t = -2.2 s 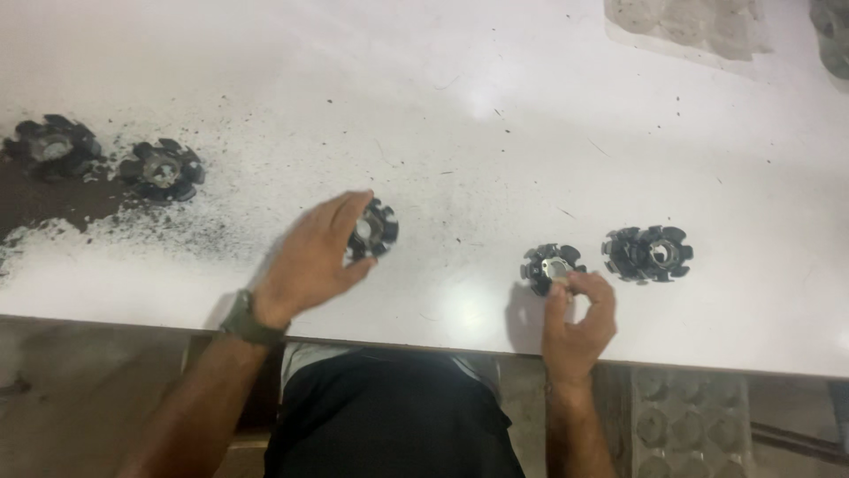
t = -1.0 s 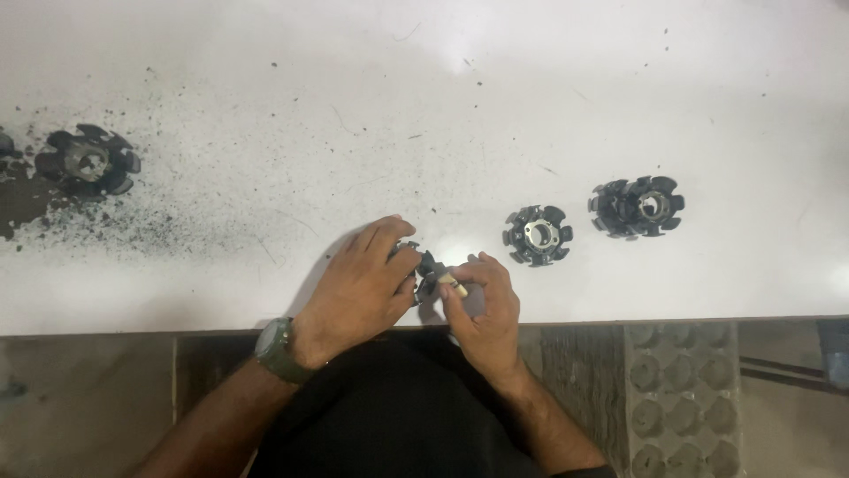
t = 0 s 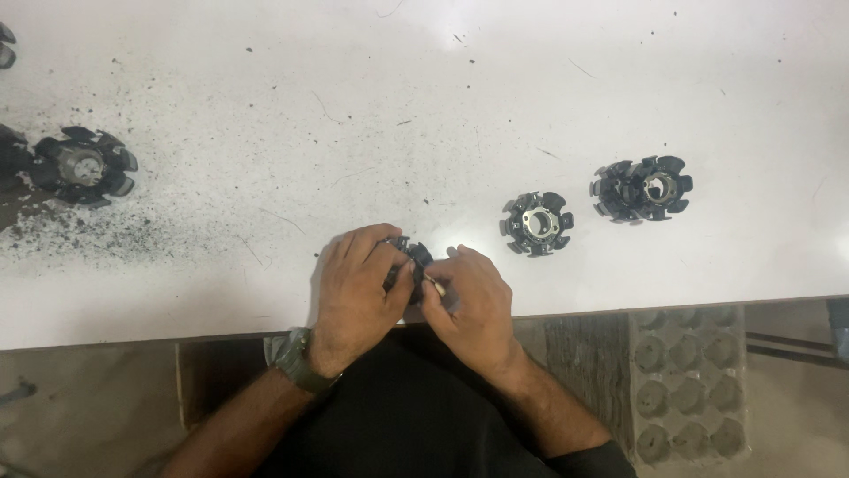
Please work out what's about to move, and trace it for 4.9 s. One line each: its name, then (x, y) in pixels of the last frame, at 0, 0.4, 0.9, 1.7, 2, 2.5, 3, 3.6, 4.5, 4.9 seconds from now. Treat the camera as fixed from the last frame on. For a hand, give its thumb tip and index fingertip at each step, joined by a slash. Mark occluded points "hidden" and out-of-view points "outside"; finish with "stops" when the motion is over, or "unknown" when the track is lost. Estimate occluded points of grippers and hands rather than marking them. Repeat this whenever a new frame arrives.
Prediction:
black stator core with metal hub: (403, 271) (399, 271) (396, 273) (397, 278) (400, 282) (402, 282) (405, 291) (400, 292) (519, 266) (616, 195)
small blade with pale taped handle: (434, 284) (434, 286) (431, 285) (437, 277) (438, 278) (435, 273) (425, 296) (421, 296) (625, 278) (644, 260)
left hand: (408, 267)/(400, 263) (402, 271)/(396, 266) (404, 271)/(399, 263) (404, 268)/(393, 250) (396, 275)/(392, 251) (394, 287)/(399, 268) (388, 280)/(385, 267) (385, 286)/(380, 274) (507, 308)/(510, 228) (614, 234)/(632, 164)
right hand: (428, 282)/(430, 272) (424, 280)/(427, 274) (420, 279)/(424, 270) (429, 274)/(431, 266) (428, 274)/(433, 265) (425, 275)/(427, 263) (416, 296)/(420, 284) (414, 297)/(418, 286) (617, 285)/(635, 279) (639, 268)/(658, 265)

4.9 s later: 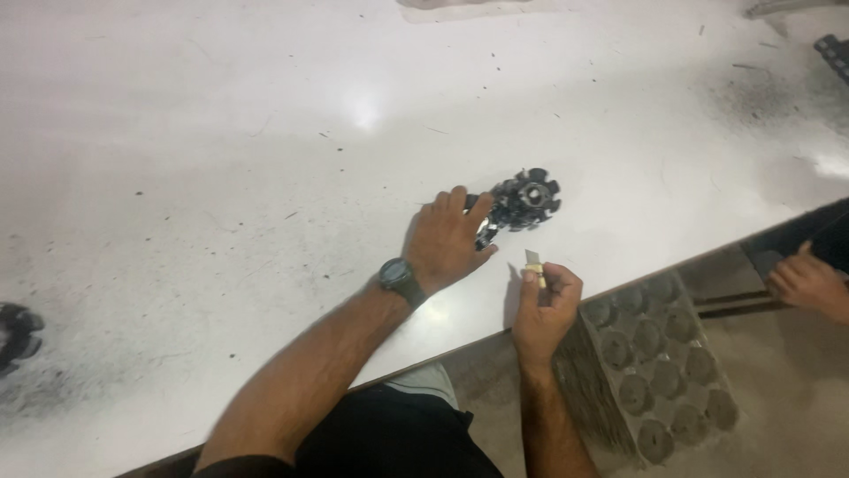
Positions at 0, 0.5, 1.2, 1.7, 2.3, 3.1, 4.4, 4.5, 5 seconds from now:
black stator core with metal hub: (470, 223) (456, 203) stops
black stator core with metal hub: (8, 335) (8, 335) (277, 360) (331, 349) (322, 350) (325, 349) (314, 351) (313, 351) (324, 356)
small blade with pale taped handle: (535, 267) (524, 249) (399, 304) (364, 337) (351, 356) (350, 353) (350, 342) (350, 342) (344, 361)
left hand: (496, 253)/(488, 192) (225, 474)/(223, 418) (253, 401)/(278, 310) (330, 365)/(328, 340) (319, 353)/(311, 341) (324, 345)/(316, 343) (302, 340)/(298, 332) (303, 349)/(300, 336) (306, 345)/(303, 338)
right hand: (533, 275)/(548, 268) (521, 259)/(537, 250) (403, 311)/(405, 294) (359, 340)/(361, 324) (344, 353)/(341, 341) (344, 351)/(341, 339) (342, 339)/(342, 329) (341, 340)/(342, 332) (338, 363)/(334, 352)

